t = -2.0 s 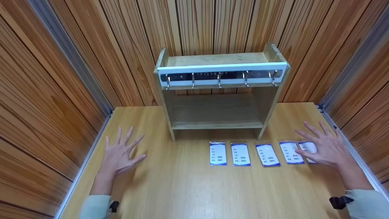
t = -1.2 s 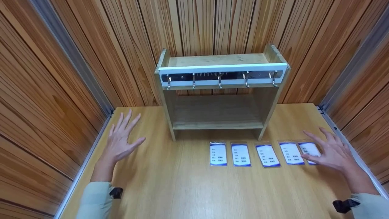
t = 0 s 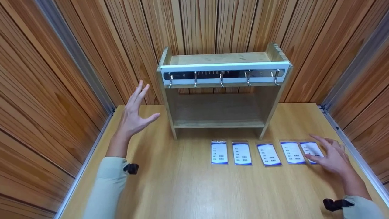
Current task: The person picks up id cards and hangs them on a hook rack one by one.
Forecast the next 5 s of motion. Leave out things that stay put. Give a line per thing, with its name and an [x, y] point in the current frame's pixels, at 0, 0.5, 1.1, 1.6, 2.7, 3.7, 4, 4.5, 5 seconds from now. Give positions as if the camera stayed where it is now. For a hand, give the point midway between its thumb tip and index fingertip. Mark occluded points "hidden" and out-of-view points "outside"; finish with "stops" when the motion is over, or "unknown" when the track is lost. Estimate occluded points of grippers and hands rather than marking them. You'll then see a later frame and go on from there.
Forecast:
blue and white ID card: [312, 151] [312, 151] [312, 151] [312, 151] [311, 150] [308, 146] [306, 145] [306, 144] [305, 141]
left hand: [157, 101] [162, 93] [166, 83] [167, 77] stops

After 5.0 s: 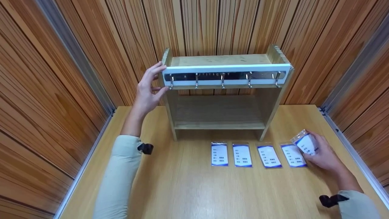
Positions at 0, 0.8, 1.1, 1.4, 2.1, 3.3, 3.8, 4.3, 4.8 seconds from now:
blue and white ID card: [306, 143] [298, 142] [295, 141] [291, 141] [284, 139] [277, 126] [276, 119] [278, 110] [281, 100]
right hand: [308, 142] [300, 139] [296, 138] [292, 138] [285, 136] [279, 124] [278, 117] [280, 108] [282, 98]

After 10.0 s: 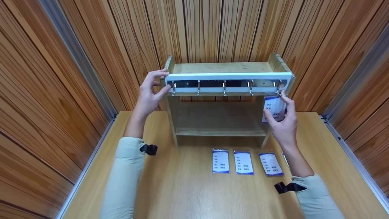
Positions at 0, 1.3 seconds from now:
right hand: [276, 103] [280, 118]

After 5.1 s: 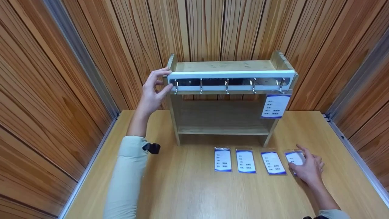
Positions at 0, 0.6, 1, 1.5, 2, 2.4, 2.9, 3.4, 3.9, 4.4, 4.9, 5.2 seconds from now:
blue and white ID card: [296, 160] [295, 158] [294, 156] [294, 153] [291, 152] [287, 150] [279, 150] [270, 148] [264, 145] [261, 139] [257, 129] [254, 123]
right hand: [297, 154] [296, 154] [296, 153] [295, 149] [293, 149] [289, 147] [280, 147] [272, 145] [265, 142] [262, 137] [258, 127] [255, 121]

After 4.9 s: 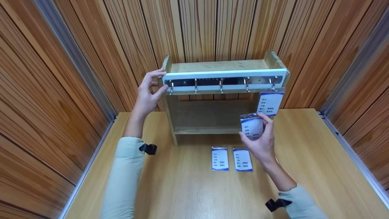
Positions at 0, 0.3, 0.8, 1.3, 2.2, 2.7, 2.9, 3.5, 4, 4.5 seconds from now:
blue and white ID card: [252, 127] [249, 121] [249, 110] [251, 106] [248, 105] [246, 105] stops
right hand: [253, 125] [250, 119] [249, 108] [250, 102] [248, 102] [246, 101] [246, 101] [247, 102] [247, 106] [251, 115]

